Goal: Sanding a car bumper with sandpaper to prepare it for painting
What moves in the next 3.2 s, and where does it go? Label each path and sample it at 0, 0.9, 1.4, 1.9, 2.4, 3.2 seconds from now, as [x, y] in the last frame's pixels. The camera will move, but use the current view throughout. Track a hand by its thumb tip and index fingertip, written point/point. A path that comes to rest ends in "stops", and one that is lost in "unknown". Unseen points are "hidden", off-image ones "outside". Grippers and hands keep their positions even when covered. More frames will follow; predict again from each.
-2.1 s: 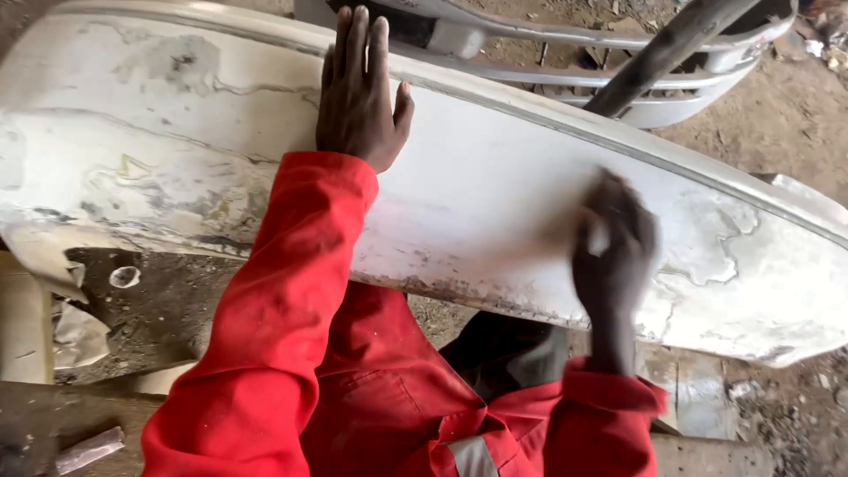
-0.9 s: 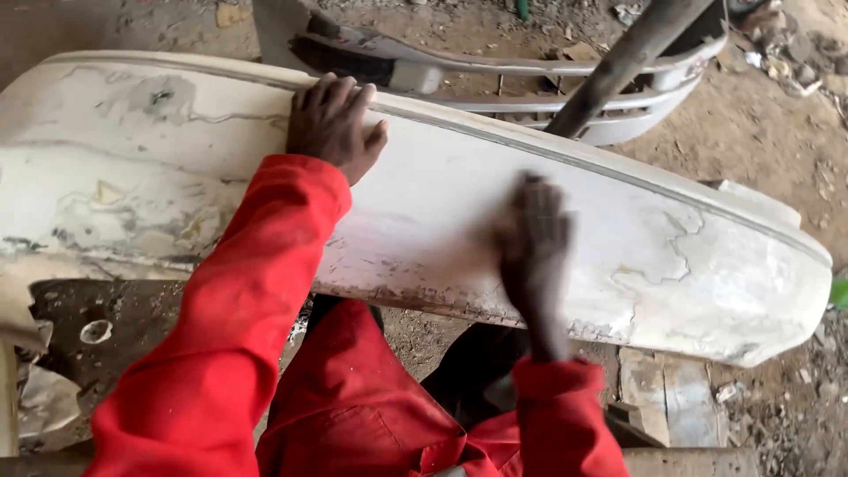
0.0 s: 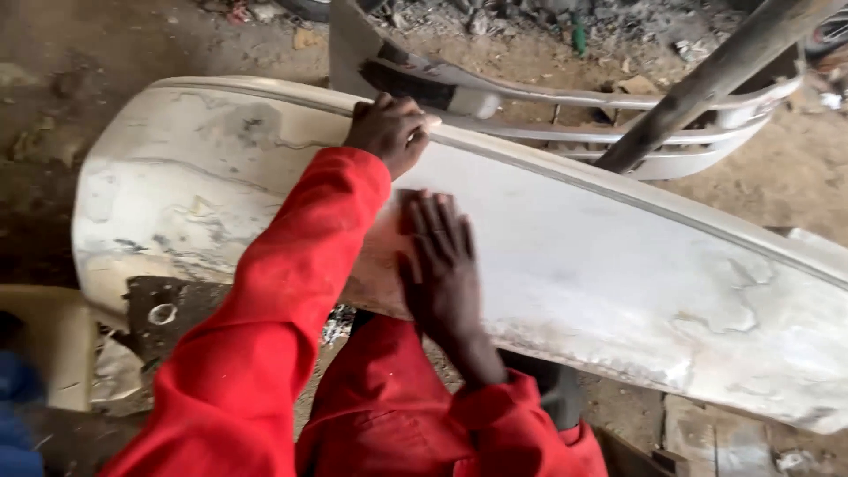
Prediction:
brown sandpaper piece: [417, 209] [659, 223] [615, 234] [596, 259] [585, 277] [447, 287]
left hand: [424, 134]/[420, 134] [430, 138]/[421, 124] [421, 140]/[419, 113] [416, 138]/[414, 118] [413, 137]/[413, 115] [410, 135]/[411, 111]
right hand: [408, 250]/[417, 203] [630, 245]/[658, 216] [586, 265]/[616, 232] [576, 297]/[606, 260] [544, 309]/[592, 274] [423, 338]/[446, 286]

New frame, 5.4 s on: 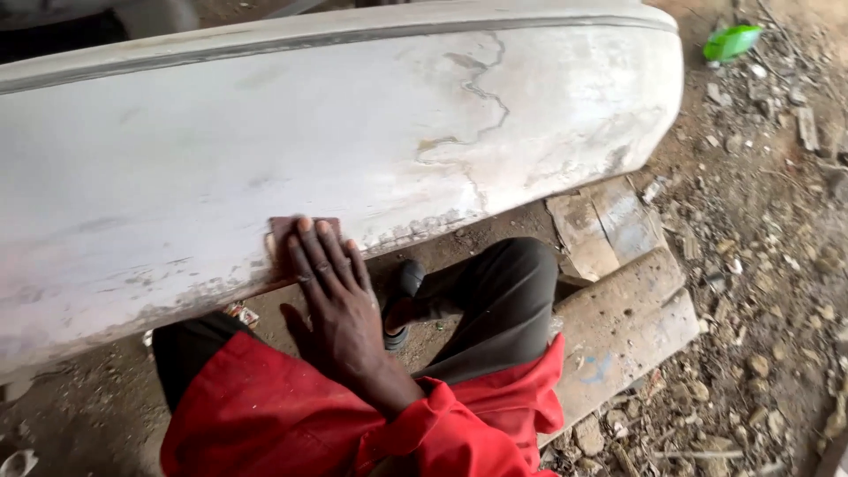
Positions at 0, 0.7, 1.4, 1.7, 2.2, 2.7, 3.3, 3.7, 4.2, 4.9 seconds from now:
brown sandpaper piece: [302, 244] [347, 230] [356, 228] [355, 227] [325, 221] [246, 175] [134, 183] stops
left hand: [28, 71]/[27, 42] outside [10, 109]/outside [16, 105]/outside [2, 109]/outside outside [25, 122]/outside [22, 121]/outside [10, 121]/outside [16, 118]/outside
right hand: [283, 305]/[287, 238] [320, 286]/[346, 230] [335, 287]/[355, 230] [336, 285]/[357, 229] [296, 286]/[326, 219] [253, 238]/[244, 173] [138, 261]/[108, 185] [143, 262]/[112, 185] [139, 263]/[103, 182] [148, 260]/[114, 185]

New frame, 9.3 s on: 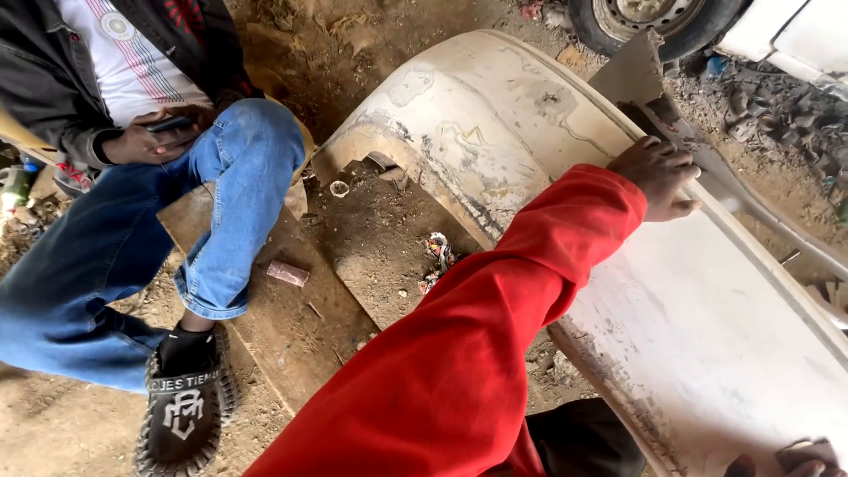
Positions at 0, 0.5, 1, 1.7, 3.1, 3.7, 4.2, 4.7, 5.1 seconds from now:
brown sandpaper piece: hidden [756, 361] outside [750, 380] [765, 301] [776, 306] [765, 315] [752, 336] [734, 326]
left hand: [699, 207]/[693, 177] [692, 200]/[695, 164] [680, 204]/[685, 182] [678, 211]/[698, 185] [680, 205]/[692, 186] [682, 208]/[694, 187] [688, 215]/[694, 191] [694, 220]/[690, 198] [697, 217]/[693, 199]

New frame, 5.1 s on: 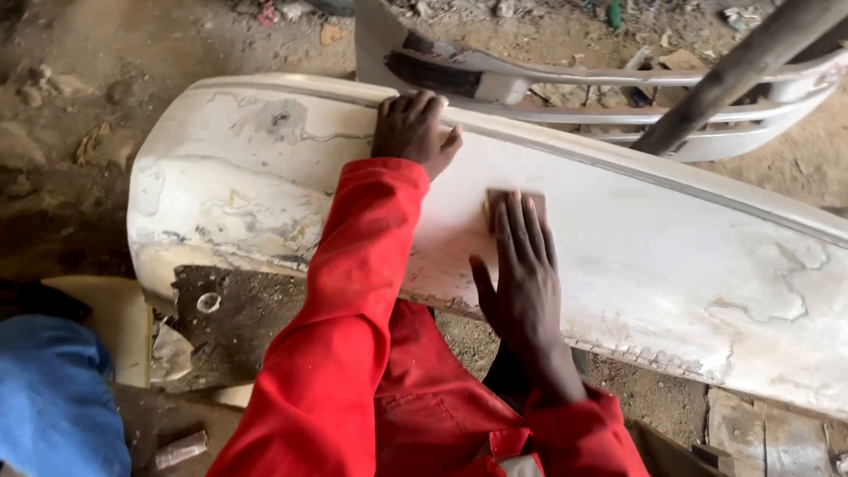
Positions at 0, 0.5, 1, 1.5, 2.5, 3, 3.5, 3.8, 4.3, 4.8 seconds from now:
brown sandpaper piece: [515, 212] [504, 193] [492, 164] [484, 162] [563, 243] [509, 213] [545, 243] [525, 187] [534, 182] [697, 221]
right hand: [474, 256]/[501, 203] [466, 234]/[489, 182] [454, 202]/[475, 152] [440, 206]/[465, 152] [517, 295]/[554, 243] [467, 258]/[495, 204] [490, 281]/[532, 232] [476, 228]/[511, 177] [485, 219]/[522, 171] [653, 232]/[685, 211]

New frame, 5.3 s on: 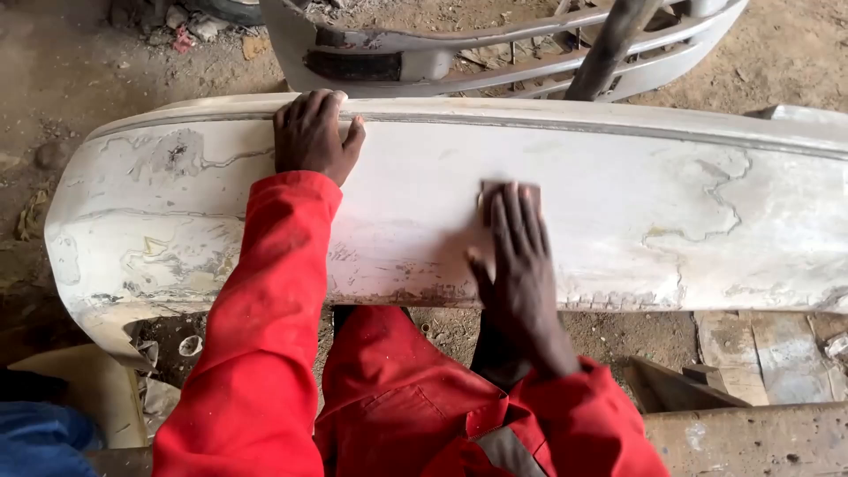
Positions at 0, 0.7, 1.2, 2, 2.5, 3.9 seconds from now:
brown sandpaper piece: [509, 203] [484, 147] [465, 188] [488, 161] [517, 140] [469, 219]
right hand: [465, 248]/[494, 198] [450, 185]/[471, 135] [428, 237]/[452, 176] [450, 213]/[475, 155] [483, 177]/[510, 129] [430, 272]/[456, 215]

